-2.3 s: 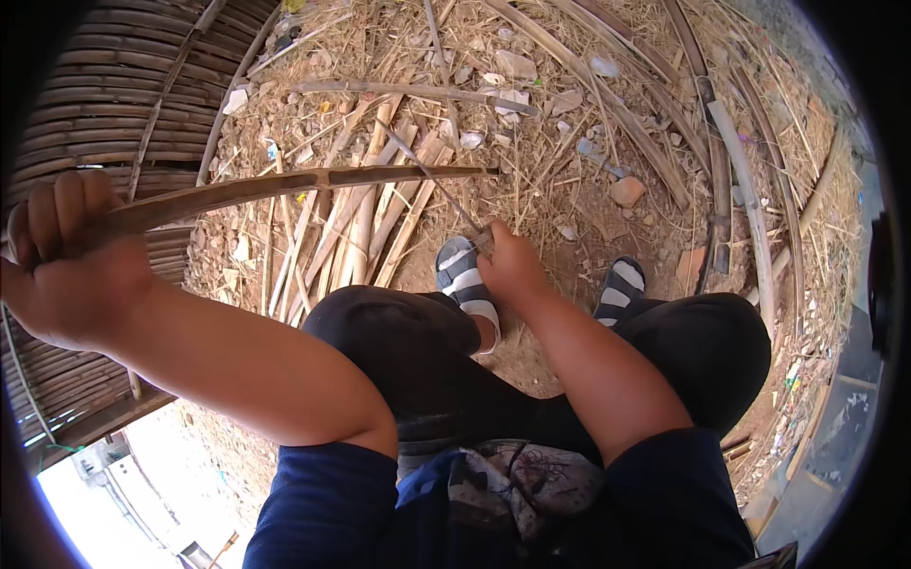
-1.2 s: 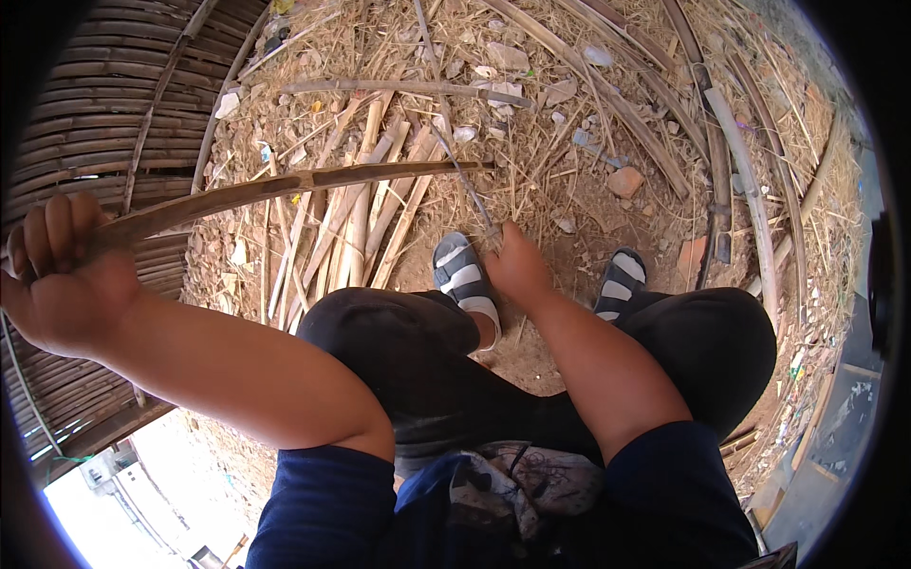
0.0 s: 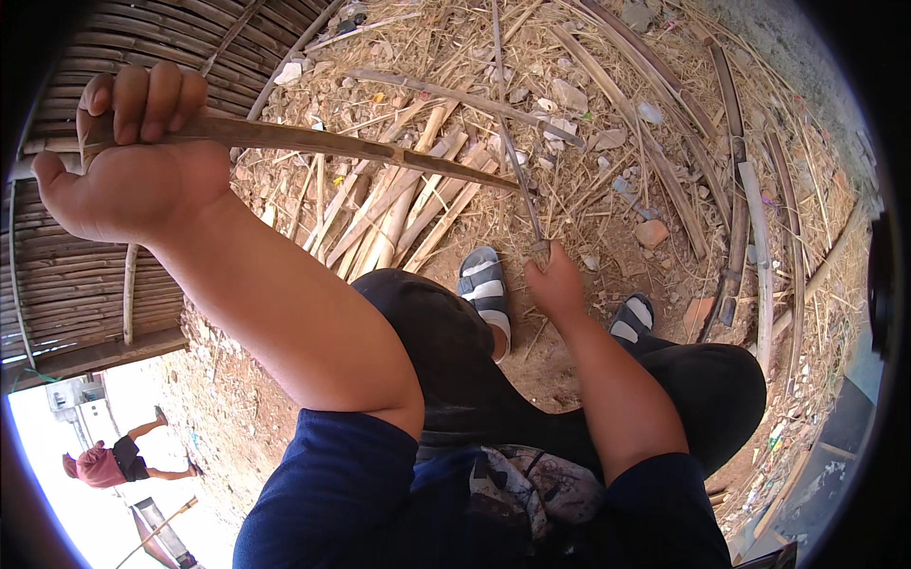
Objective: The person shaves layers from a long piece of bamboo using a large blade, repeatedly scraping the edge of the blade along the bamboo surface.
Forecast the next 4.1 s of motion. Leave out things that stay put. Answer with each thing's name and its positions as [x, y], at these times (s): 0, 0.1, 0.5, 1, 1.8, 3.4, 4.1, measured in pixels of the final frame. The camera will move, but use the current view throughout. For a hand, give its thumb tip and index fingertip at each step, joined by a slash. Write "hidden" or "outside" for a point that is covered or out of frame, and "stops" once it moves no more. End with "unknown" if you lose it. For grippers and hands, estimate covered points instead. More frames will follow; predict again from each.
machete with wooden handle: [524, 192] [489, 160] [474, 133] [479, 174] [441, 173] [446, 181] [530, 207]
long thin bamboo strip: [320, 142] [314, 141] [315, 106] [359, 135] [374, 162] [364, 157] [372, 158]
left hand: [65, 137]/[108, 112] [72, 134]/[104, 110] [78, 65]/[120, 38] unknown
right hand: [528, 261]/[542, 253] [504, 244]/[518, 230] [492, 241]/[506, 225] [520, 279]/[537, 251] [517, 283]/[528, 255] [505, 279]/[519, 254] [541, 272]/[549, 259]

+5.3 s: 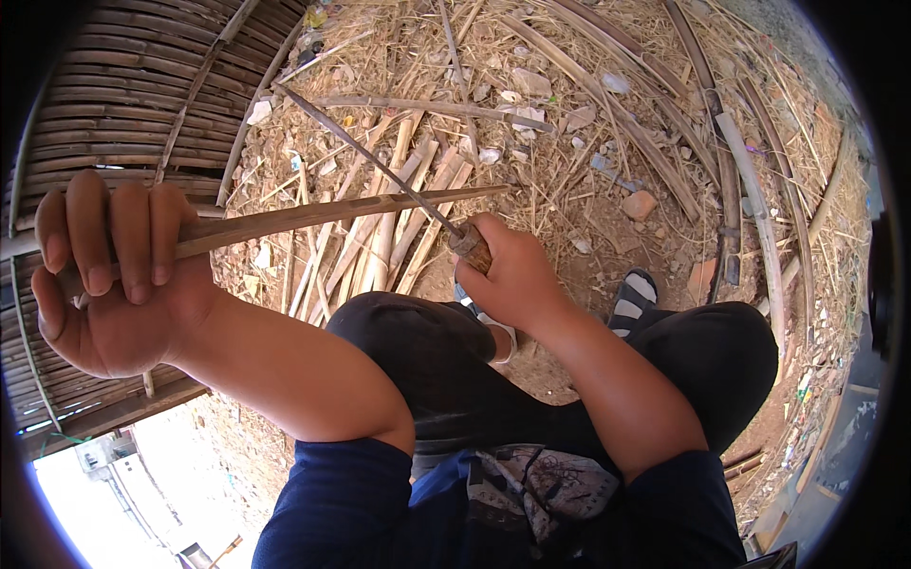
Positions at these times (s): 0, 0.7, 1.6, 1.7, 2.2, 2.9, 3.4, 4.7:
machete with wooden handle: [390, 175] [378, 208] [376, 204] [451, 194] [450, 193] [421, 195] [484, 199] [480, 205]
long thin bamboo strip: [299, 216] [306, 221] [309, 225] [316, 220] [321, 227] [312, 223] [319, 221] [309, 215]
left hand: [39, 281]/[65, 289] [35, 309]/[49, 301] [62, 326]/[46, 360] [66, 309]/[49, 337] [77, 380]/[72, 392] [72, 340]/[65, 367] [75, 337]/[69, 361] [79, 245]/[63, 252]
right hand: [466, 265]/[475, 241] [462, 285]/[471, 255] [467, 281]/[476, 254] [487, 275]/[497, 253] [517, 261]/[521, 234] [494, 265]/[502, 245] [517, 262]/[527, 243] [528, 267]/[539, 252]

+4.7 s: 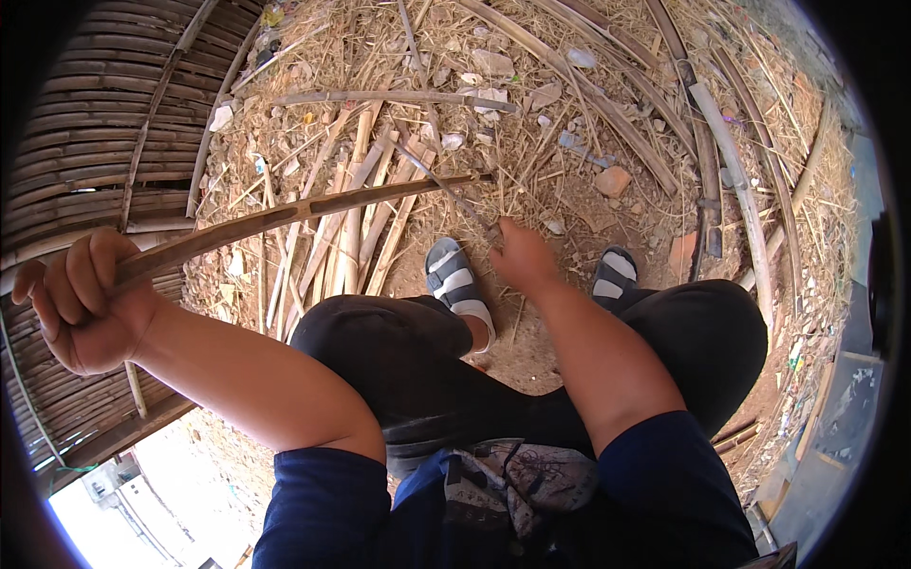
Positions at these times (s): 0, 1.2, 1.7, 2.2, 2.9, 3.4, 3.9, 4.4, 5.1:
machete with wooden handle: [448, 192] [468, 205] [519, 169] [784, 140] [841, 155] hidden [834, 141] [756, 102] [783, 95]
long thin bamboo strip: [270, 219] [277, 206] [282, 169] [280, 199] [266, 214] [285, 279] [285, 279] [285, 279] hidden
left hand: [42, 289]/[29, 300] [58, 245]/[50, 209] unknown
right hand: [502, 253]/[513, 237] [498, 266]/[510, 248] [567, 222]/[573, 198] [750, 178]/[759, 163] [795, 139]/[802, 160] [816, 160]/[820, 166] [804, 162]/[806, 159] [740, 146]/[746, 153] [758, 123]/[761, 136]

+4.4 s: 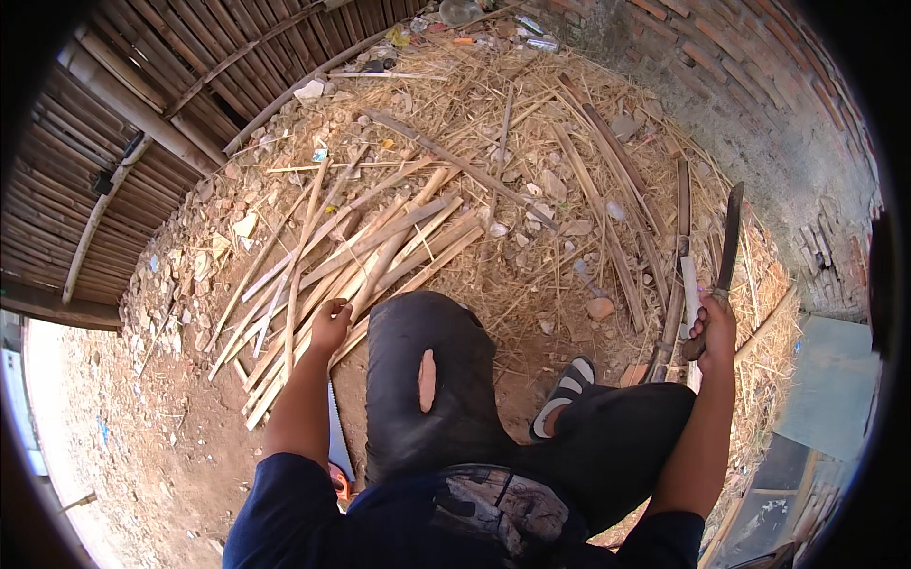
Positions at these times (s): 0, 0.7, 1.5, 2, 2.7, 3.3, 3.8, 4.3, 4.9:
machete with wooden handle: [725, 270] [743, 268] [771, 301] [769, 294] [742, 277] [726, 228] [744, 241] [752, 239] [660, 211]
flat brown bamboo slat: [467, 168] [467, 168] [467, 168] [462, 170] [512, 163] [610, 88] [691, 196] [714, 191] [629, 140]
left hand: [350, 309]/[344, 305] [454, 180]/[442, 180] [556, 243]/[533, 211] [540, 224]/[523, 212] [587, 209]/[575, 197] [631, 329]/[624, 315] [626, 373]/[624, 365] [636, 375]/[632, 353] outside
right hand: [705, 294]/[708, 300] [722, 282]/[720, 290] [742, 332]/[742, 335] [745, 327]/[740, 333] [717, 310]/[720, 308] [685, 285]/[687, 280] [701, 293]/[704, 282] [702, 302]/[708, 291] [647, 316]/[654, 292]

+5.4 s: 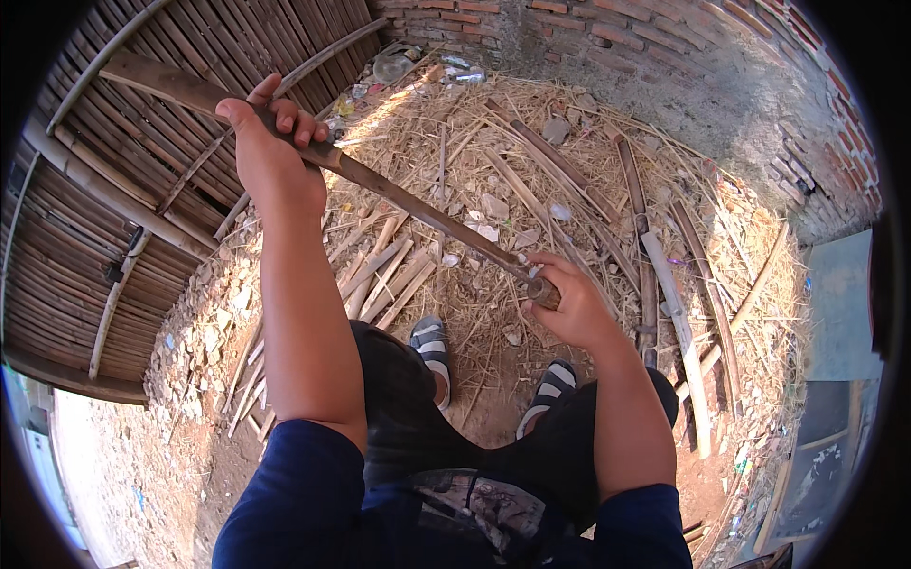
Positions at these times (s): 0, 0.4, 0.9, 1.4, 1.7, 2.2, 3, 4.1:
machete with wooden handle: [477, 242] [499, 245] [476, 222] [478, 308] [481, 234] [479, 277] [471, 254] [480, 321]
flat brown bamboo slat: [349, 169] [312, 195] [335, 209] [344, 210] stops
left hand: [221, 102]/[284, 80] [272, 171]/[306, 179] [306, 181]/[333, 195] [315, 173]/[338, 192] [316, 170]/[342, 193] [333, 166]/[343, 193] [335, 162]/[341, 187] [328, 164]/[332, 191]
right hand: [535, 306]/[537, 278] [547, 297]/[553, 271] [475, 272]/[493, 273] [478, 344]/[492, 339] [468, 291]/[481, 288] [470, 322]/[482, 317] [464, 307]/[475, 303] [479, 354]/[486, 352]

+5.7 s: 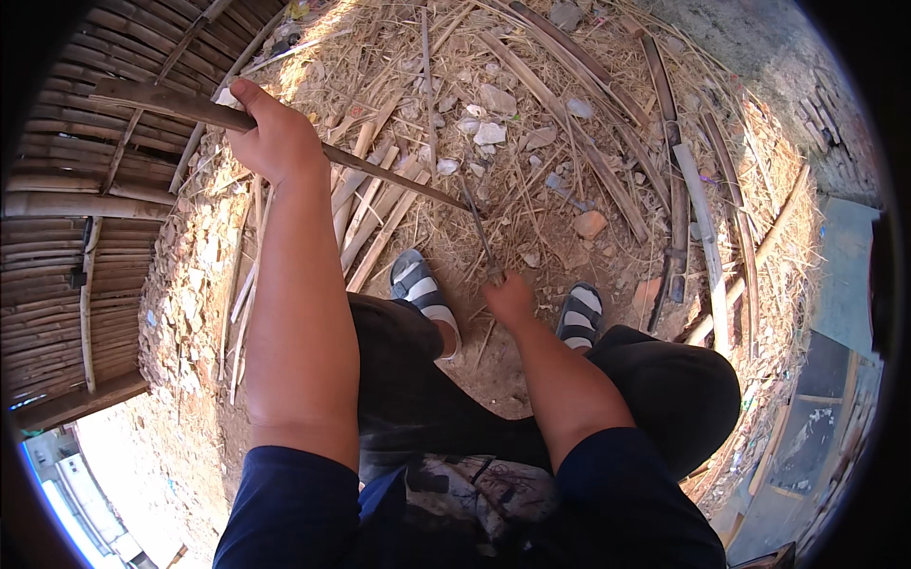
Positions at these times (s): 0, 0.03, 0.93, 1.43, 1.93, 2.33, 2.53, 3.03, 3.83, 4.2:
machete with wooden handle: [483, 236] [482, 237] [498, 250] [468, 237] [459, 153] [472, 230] [439, 170] [492, 227] [507, 166] [473, 227]
left hand: [234, 83]/[270, 108] [234, 82]/[270, 107] [237, 84]/[271, 101] [234, 86]/[269, 102] [235, 88]/[260, 97] [236, 85]/[265, 101] [237, 85]/[264, 102] [244, 79]/[256, 90] [250, 57]/[279, 118] [246, 63]/[277, 113]
right hand: [487, 286]/[500, 278] [487, 285]/[500, 278] [498, 287]/[506, 283] [473, 273]/[489, 264] [461, 243]/[475, 236] [474, 277]/[485, 268] [453, 248]/[464, 237] [490, 283]/[501, 274] [487, 225]/[498, 219] [477, 279]/[491, 273]

